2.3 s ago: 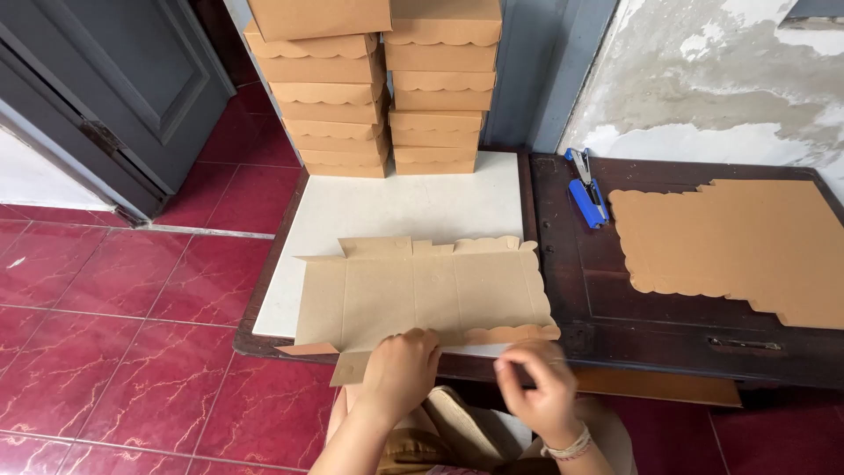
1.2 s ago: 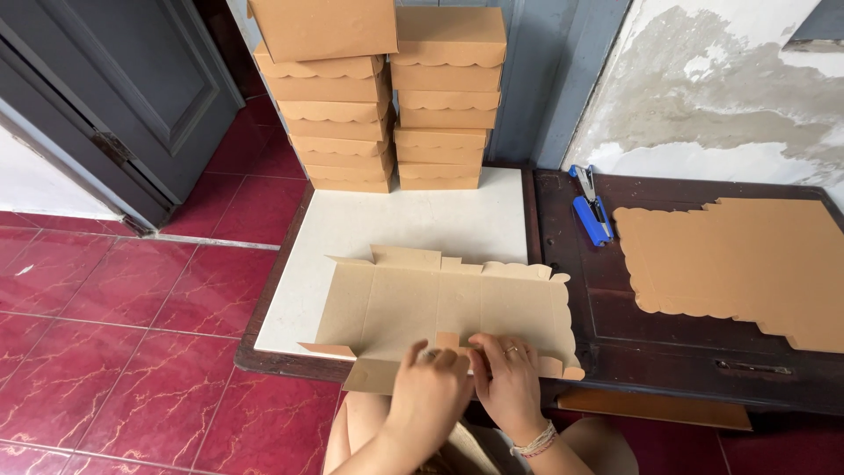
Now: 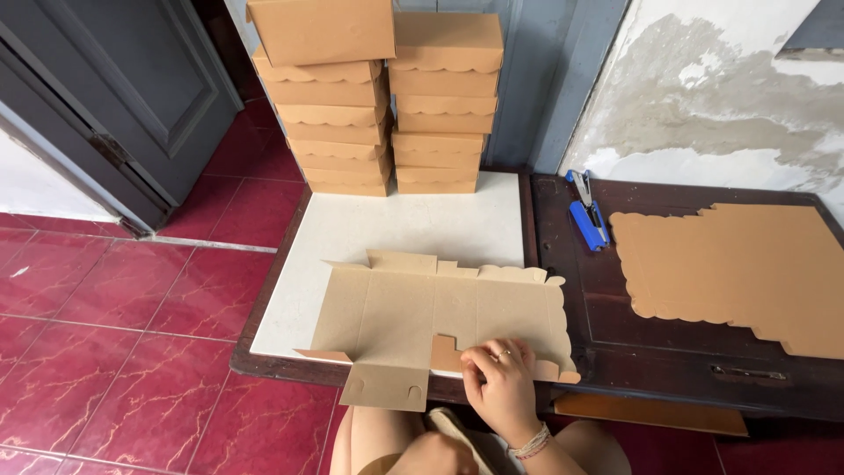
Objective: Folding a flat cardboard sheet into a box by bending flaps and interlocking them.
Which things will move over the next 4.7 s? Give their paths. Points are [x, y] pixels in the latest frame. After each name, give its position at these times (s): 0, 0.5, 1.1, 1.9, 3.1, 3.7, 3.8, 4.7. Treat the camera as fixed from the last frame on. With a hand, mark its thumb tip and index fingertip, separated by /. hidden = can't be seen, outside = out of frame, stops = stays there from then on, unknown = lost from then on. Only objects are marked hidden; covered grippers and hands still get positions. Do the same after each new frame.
left hand: [471, 474]/outside [445, 436]/[444, 432] [448, 424]/[457, 418] [338, 362]/[352, 368] [356, 347]/[340, 327] [363, 353]/[354, 336] [353, 345]/[353, 328] [358, 349]/[359, 332]
right hand: [473, 360]/[467, 367] [473, 359]/[468, 367] [451, 372]/[460, 359] [458, 371]/[464, 363] stops

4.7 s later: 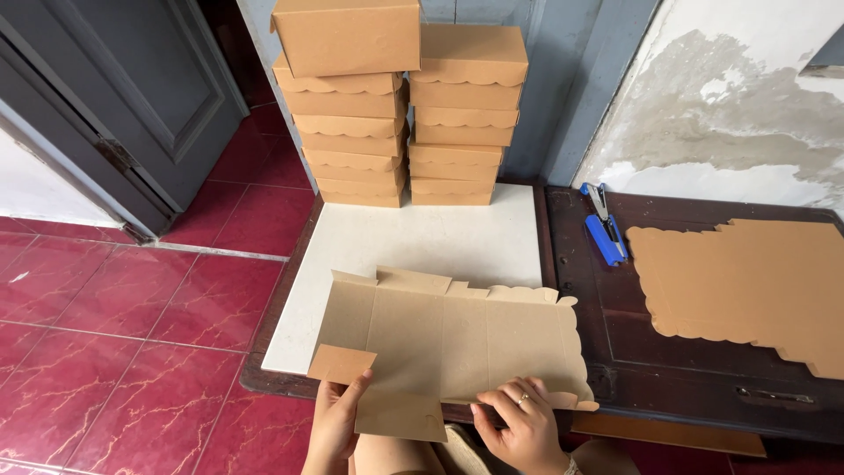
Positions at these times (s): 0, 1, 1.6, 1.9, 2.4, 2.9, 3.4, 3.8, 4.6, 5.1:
creased brown cardboard box blank: [446, 346] [451, 350] [447, 339] [461, 328] [477, 316] [497, 307] [497, 305] [504, 310] stops
left hand: [368, 370]/[369, 352] [365, 366]/[341, 348] [354, 363]/[317, 334] [363, 369]/[338, 363] [379, 365]/[383, 365] [425, 368]/[433, 379] [438, 350]/[429, 370] [437, 352]/[435, 373] [454, 346]/[447, 362] [455, 350]/[448, 366]
right hand: [475, 402]/[483, 404] [510, 419]/[494, 410] [569, 404]/[567, 403] [585, 386]/[581, 381] [496, 416]/[508, 381] [494, 375]/[481, 380] [470, 374]/[467, 386] [467, 370]/[466, 384] [472, 366]/[471, 386] [472, 368]/[472, 390]

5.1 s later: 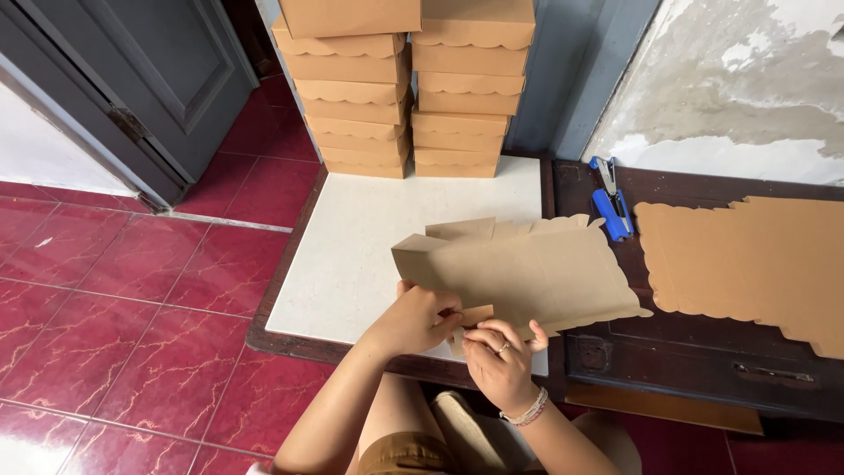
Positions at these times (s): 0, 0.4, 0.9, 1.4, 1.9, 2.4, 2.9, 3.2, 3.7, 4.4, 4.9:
right hand: [468, 332]/[468, 353] [469, 333]/[470, 353] [467, 331]/[468, 351] [475, 329]/[462, 340] stops

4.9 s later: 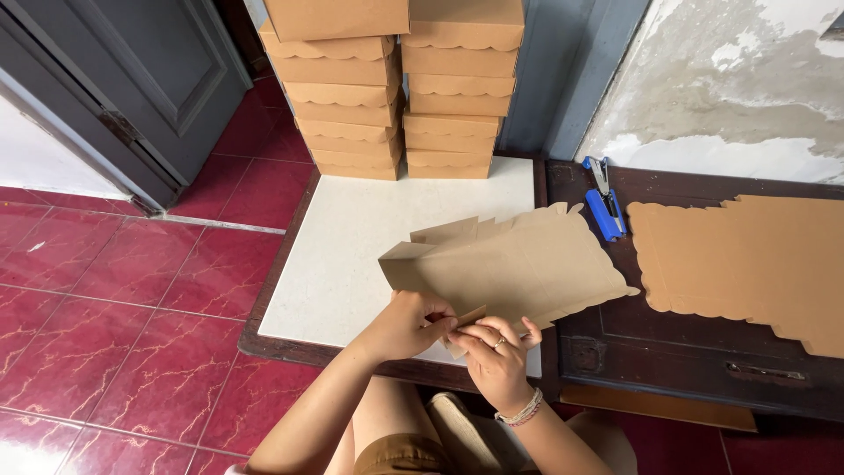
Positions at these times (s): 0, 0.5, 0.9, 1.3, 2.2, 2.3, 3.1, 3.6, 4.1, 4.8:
left hand: [452, 321]/[449, 338] [452, 323]/[447, 341] [447, 332]/[454, 339] [444, 328]/[445, 350] [444, 337]/[440, 342] [444, 339]/[440, 347] [440, 333]/[440, 345] [422, 322]/[432, 339] [442, 345]/[432, 339] [442, 346]/[449, 345]
right hand: [472, 329]/[451, 339] [473, 329]/[456, 343] [471, 328]/[453, 341] [469, 331]/[452, 343] [468, 337]/[452, 346] [463, 335]/[450, 345] [463, 335]/[450, 344] [459, 341]/[448, 348] [453, 341]/[451, 341] [457, 349]/[456, 361]

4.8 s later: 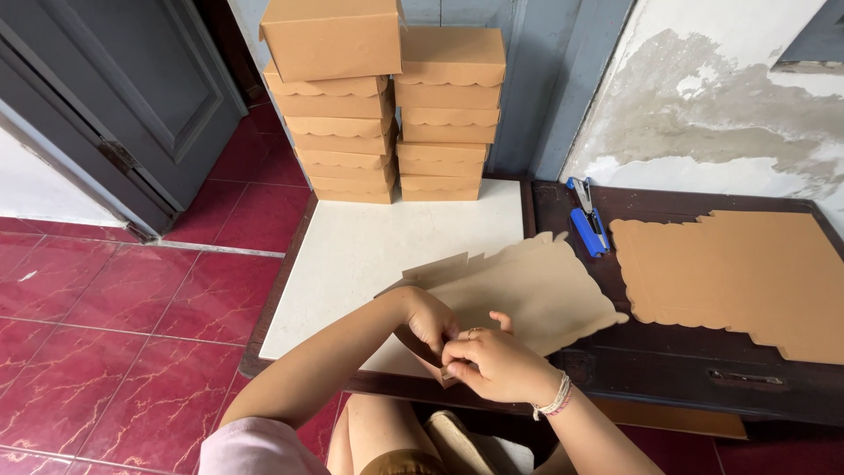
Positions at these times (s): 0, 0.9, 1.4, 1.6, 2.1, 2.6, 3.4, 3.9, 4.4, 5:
creased brown cardboard box blank: [493, 298] [494, 313] [506, 320] [509, 323] [512, 330] [520, 313] [518, 338] [513, 346] [529, 326] [370, 302]
left hand: [441, 362]/[447, 362] [439, 366]/[431, 375] [447, 377]/[444, 376] [452, 379]/[444, 378] [460, 383]/[445, 380] [351, 321]/[387, 275] [396, 297]/[415, 290] [408, 289]/[413, 276] [425, 378]/[430, 326] outside/[491, 453]
right hand: [455, 365]/[455, 377] [446, 374]/[458, 373] [454, 374]/[460, 378] [456, 376]/[462, 382] [452, 383]/[463, 390] [492, 368]/[479, 386] [447, 391]/[429, 375] [493, 292]/[488, 278] [497, 282]/[495, 292] [378, 399]/[397, 415]

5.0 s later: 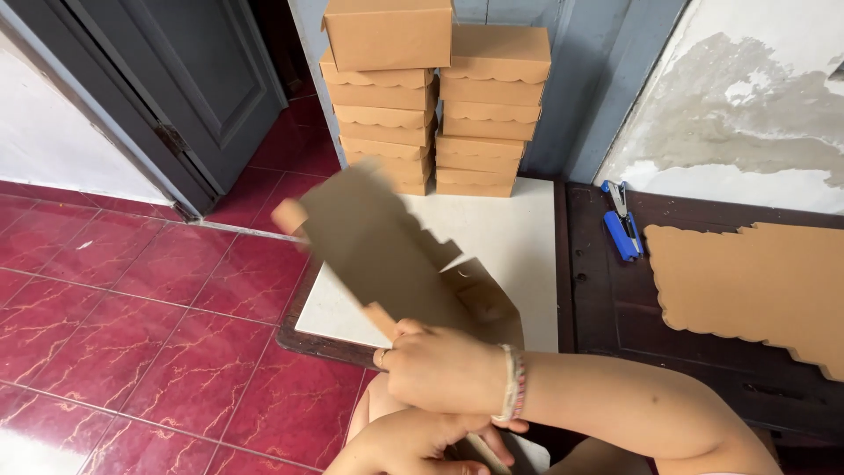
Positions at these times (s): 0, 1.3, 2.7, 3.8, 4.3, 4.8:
creased brown cardboard box blank: [406, 284] [417, 310] [412, 317] [420, 316] stops
left hand: [487, 473]/[519, 430] [493, 353]/[478, 307] [480, 333]/[499, 334] [504, 328]/[500, 347] [505, 333]/[492, 342] [513, 343]/[500, 348]
right hand: [410, 375]/[427, 393] [509, 331]/[511, 334] [522, 352]/[529, 361] [526, 351]/[525, 364] [524, 352]/[525, 360] [528, 348]/[529, 367]

